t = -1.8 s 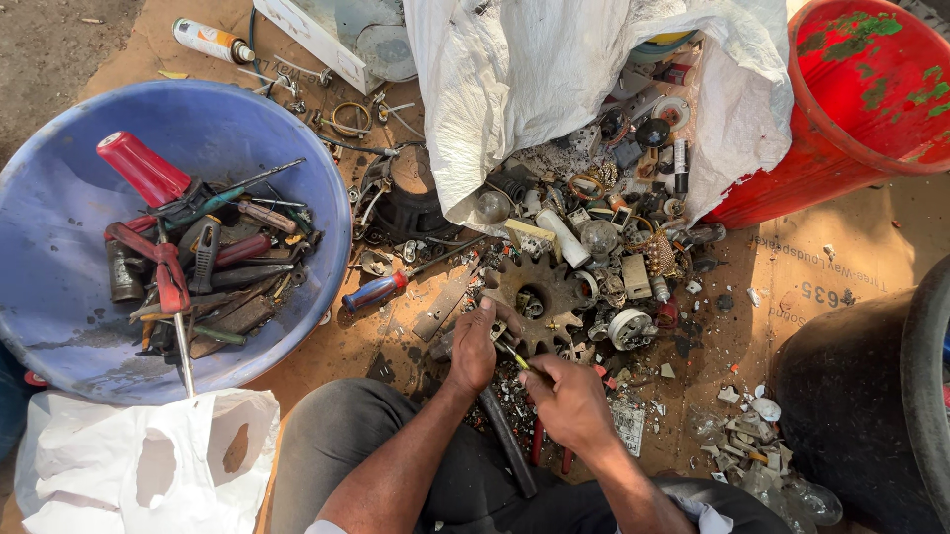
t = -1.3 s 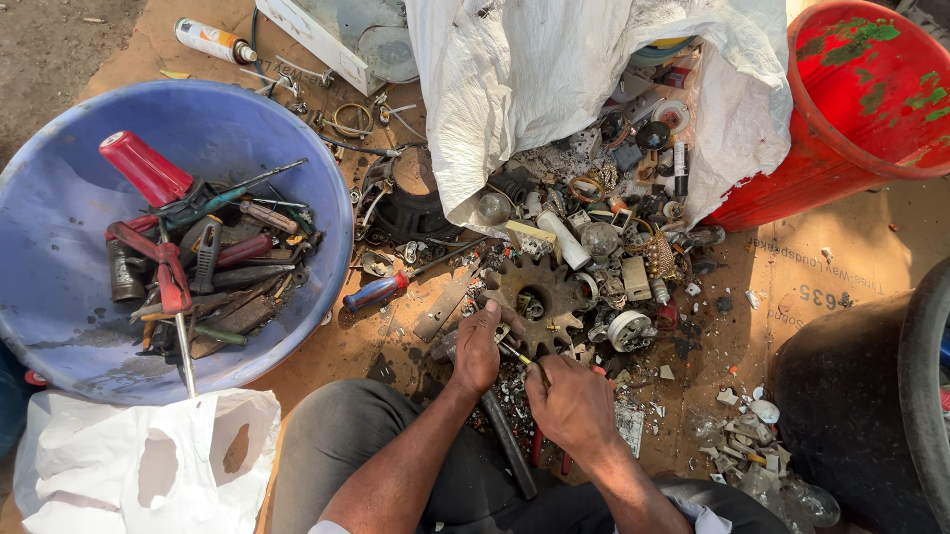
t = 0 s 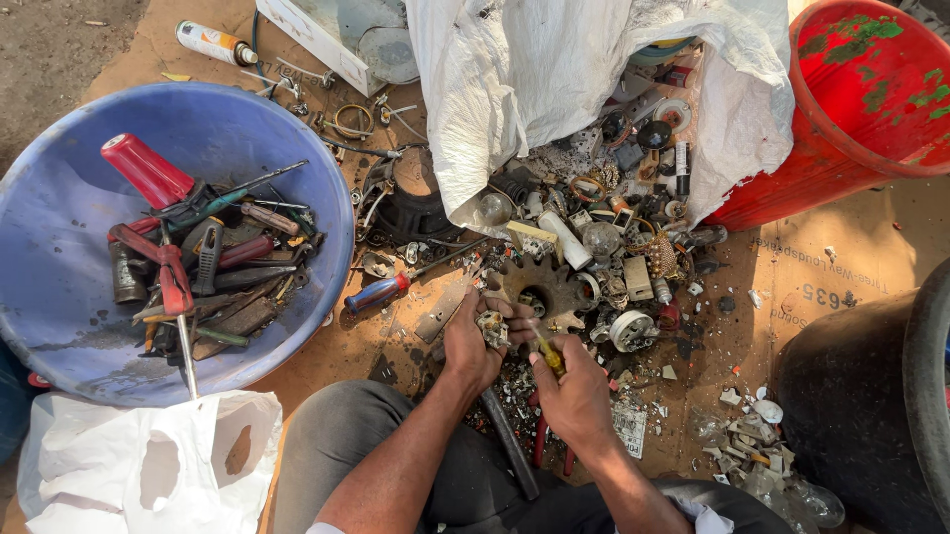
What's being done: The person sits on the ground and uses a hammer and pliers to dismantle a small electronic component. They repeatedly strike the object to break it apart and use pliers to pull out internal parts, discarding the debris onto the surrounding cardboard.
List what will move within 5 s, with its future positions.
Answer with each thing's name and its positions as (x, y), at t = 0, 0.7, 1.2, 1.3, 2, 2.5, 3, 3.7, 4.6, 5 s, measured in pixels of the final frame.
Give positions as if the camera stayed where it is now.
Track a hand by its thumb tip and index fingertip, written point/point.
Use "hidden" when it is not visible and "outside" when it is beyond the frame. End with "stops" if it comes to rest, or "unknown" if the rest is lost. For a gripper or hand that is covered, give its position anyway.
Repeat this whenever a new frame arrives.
small yellow-handled screwdriver: (546, 349) (545, 357) (546, 363) (555, 354) (563, 352) (579, 347) (650, 438) (605, 400) (611, 371) (608, 375)
small round beige electronic component: (494, 329) (517, 344) (520, 346) (521, 347) (522, 353) (549, 354) (624, 409) hidden (574, 388) (502, 313)
small dark metal component casing: hidden hidden hidden hidden (501, 341) (501, 350) (494, 370) hidden hidden hidden
left hand: (468, 291)/(502, 311) (501, 302)/(532, 331) (501, 303)/(532, 335) (504, 304)/(531, 333) (494, 299)/(512, 320) (489, 310)/(521, 319) (491, 333)/(505, 340) (747, 476)/(744, 477) (569, 385)/(569, 364) (505, 319)/(500, 299)
right hand: (532, 359)/(542, 353) (524, 354)/(525, 346) (522, 350)/(522, 345) (528, 353)/(524, 346) (545, 355)/(529, 348) (560, 355)/(554, 341) (641, 420)/(634, 408) (582, 409)/(575, 405) (592, 378)/(581, 379) (614, 402)/(619, 396)

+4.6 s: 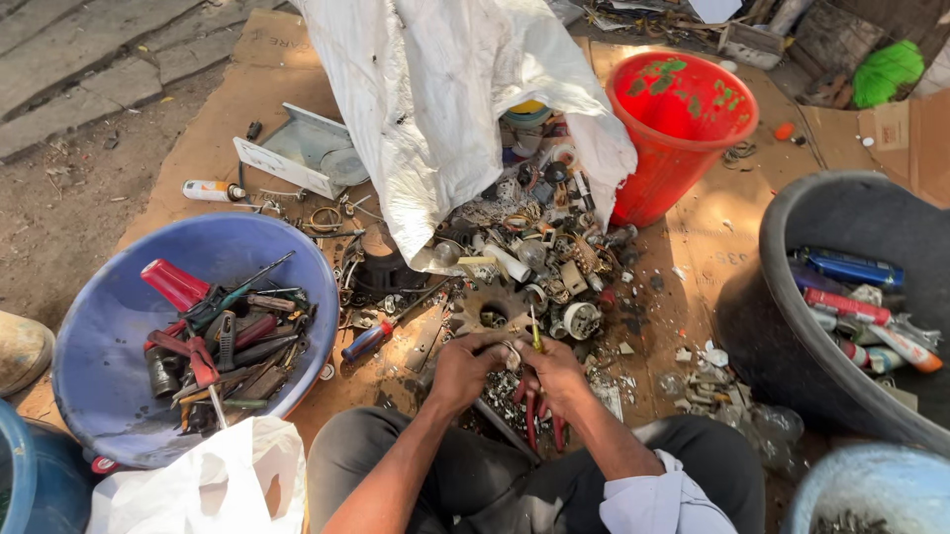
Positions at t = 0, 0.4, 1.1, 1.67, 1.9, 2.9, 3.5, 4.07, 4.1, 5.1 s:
small yellow-handled screwdriver: (536, 335) (557, 357) hidden hidden hidden hidden hidden hidden hidden hidden
small round beige electronic component: (511, 355) (452, 321) (474, 328) (496, 339) (492, 343) (484, 339) stops
left hand: (502, 349)/(502, 337) (455, 325)/(449, 311) (468, 326)/(475, 315) (487, 333)/(497, 332) (488, 337)/(495, 333) (476, 329)/(485, 328) stops
right hand: (523, 344)/(516, 348) (566, 377)/(571, 373) (512, 350)/(515, 331) (500, 349)/(496, 358) (499, 349)/(490, 358) (495, 341)/(494, 346) (488, 333)/(493, 326) stops

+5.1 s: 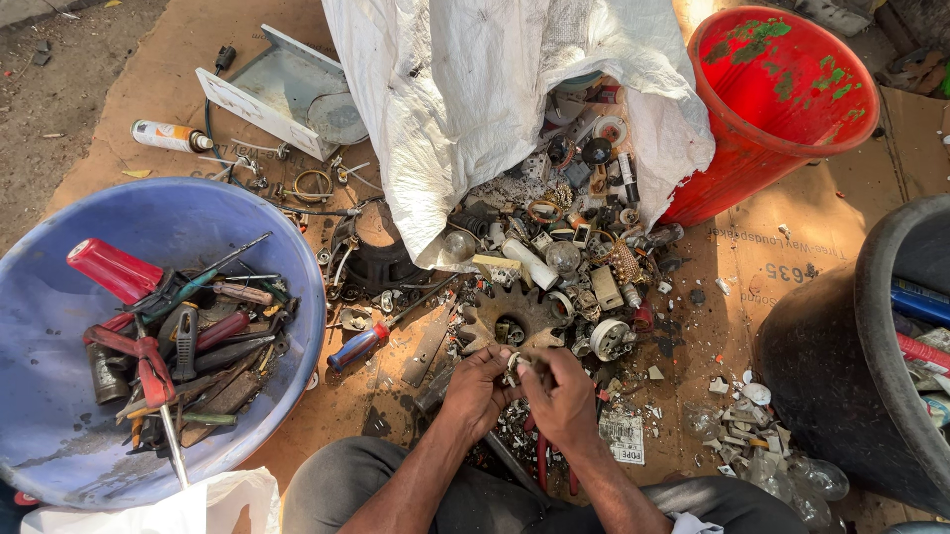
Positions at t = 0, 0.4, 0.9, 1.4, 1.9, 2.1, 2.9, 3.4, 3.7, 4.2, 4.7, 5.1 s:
right hand: (525, 370)/(528, 362) (539, 364)/(538, 354) (520, 368)/(518, 355) (524, 366)/(521, 361) (540, 355)/(534, 351) (529, 364)/(527, 356) (526, 378)/(532, 383) (528, 365)/(527, 378) (524, 370)/(526, 361) (524, 366)/(524, 360) (529, 359)/(524, 368) (529, 359)/(525, 367)

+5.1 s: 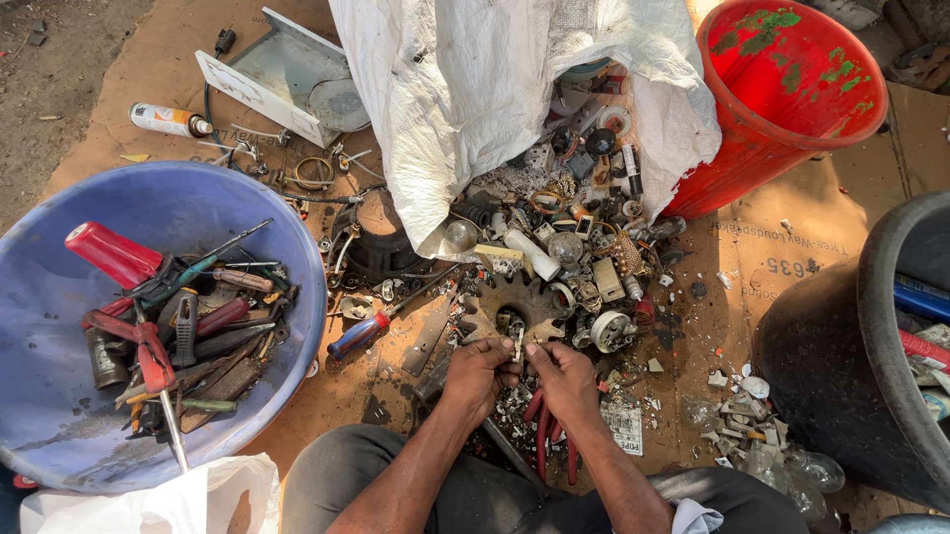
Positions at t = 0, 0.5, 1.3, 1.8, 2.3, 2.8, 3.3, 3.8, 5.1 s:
small round beige electronic component: (518, 347) (518, 348) (524, 353) (517, 351) (528, 345) (529, 341) (523, 346) (538, 342) (574, 465)
left hand: (507, 342)/(512, 345) (507, 339)/(513, 347) (517, 349)/(530, 348) (509, 345)/(519, 350) (521, 348)/(516, 331) (524, 347)/(536, 366) (515, 344)/(517, 365) (515, 348)/(529, 357) (494, 425)/(516, 403)
right hand: (531, 351)/(526, 360) (530, 364)/(530, 349) (530, 357)/(528, 351) (510, 369)/(519, 334) (545, 339)/(526, 348) (537, 351)/(530, 342) (527, 365)/(532, 345) (549, 349)/(542, 333) (606, 448)/(568, 449)

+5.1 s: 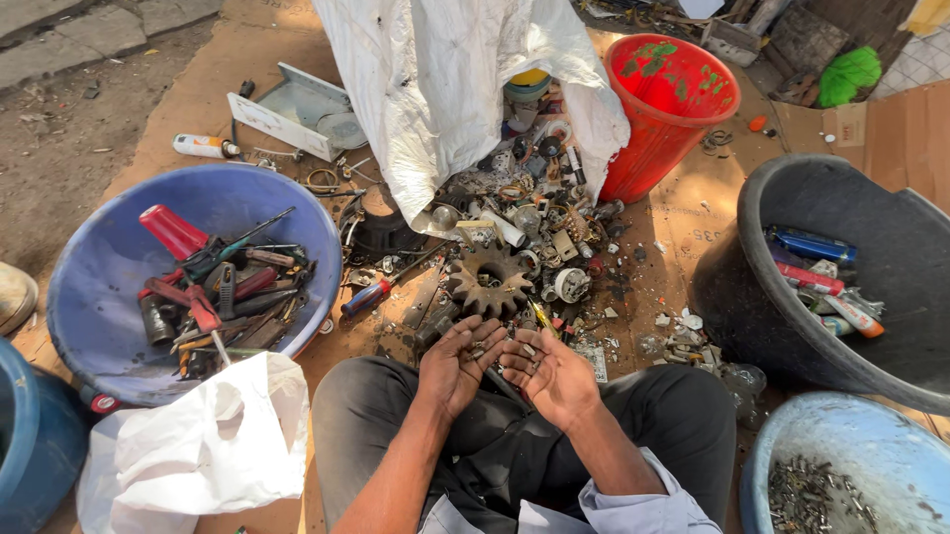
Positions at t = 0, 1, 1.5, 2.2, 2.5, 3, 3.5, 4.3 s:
small round beige electronic component: (527, 352) (496, 353) (498, 351) (498, 348) (506, 352) (471, 350) (468, 344) (487, 322)
left hand: (465, 333)/(480, 318) (485, 340)/(496, 342) (491, 343)/(497, 343) (492, 339)/(497, 347) (496, 344)/(502, 344) (461, 334)/(470, 331) (461, 328)/(469, 328) (477, 321)/(482, 317)
right hand: (549, 335)/(522, 340) (502, 349)/(501, 339) (509, 344)/(506, 355) (511, 349)/(504, 356) (518, 349)/(510, 359) (751, 435)/(741, 418) (617, 390)/(617, 366) (498, 316)/(493, 311)

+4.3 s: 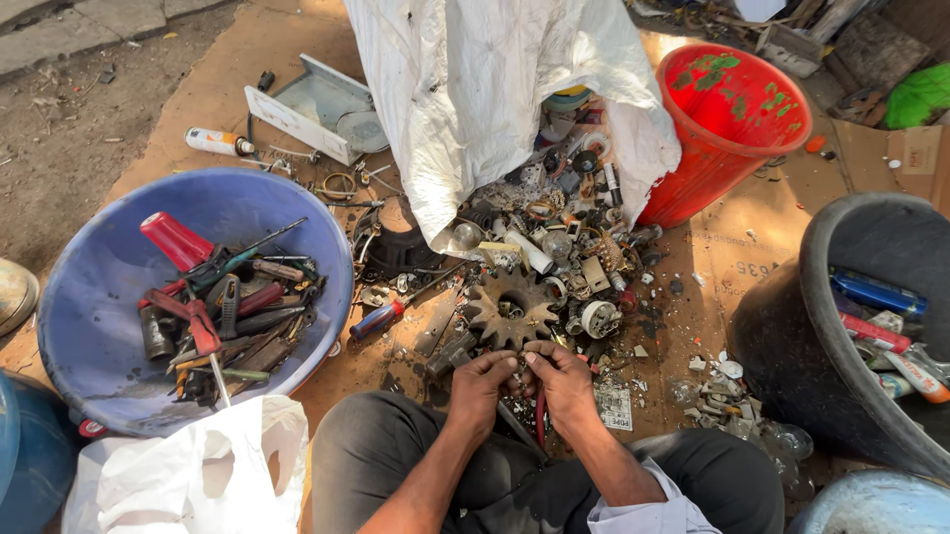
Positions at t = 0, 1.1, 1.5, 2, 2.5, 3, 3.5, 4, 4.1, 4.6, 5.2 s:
steel hammer with dark handle: (499, 405) (486, 392) (512, 404) (547, 334) (555, 326) (531, 322) (520, 337) (534, 331) (533, 333) (522, 335) (520, 330)
left hand: (509, 360)/(514, 356) (484, 326)/(481, 323) (440, 300)/(441, 297) (478, 316)/(478, 320) (414, 286)/(416, 282) (423, 291)/(426, 287) (453, 300)/(455, 302) (473, 312)/(470, 317) stops
right hand: (532, 356)/(526, 349) (491, 414)/(502, 385) (507, 412)/(510, 413) (532, 329)/(537, 332) (522, 326)/(523, 318) (523, 333)/(528, 339) (510, 340)/(526, 340) (518, 328)/(521, 336) (517, 329)/(522, 338) (508, 337)/(522, 337) (512, 328)/(524, 321)

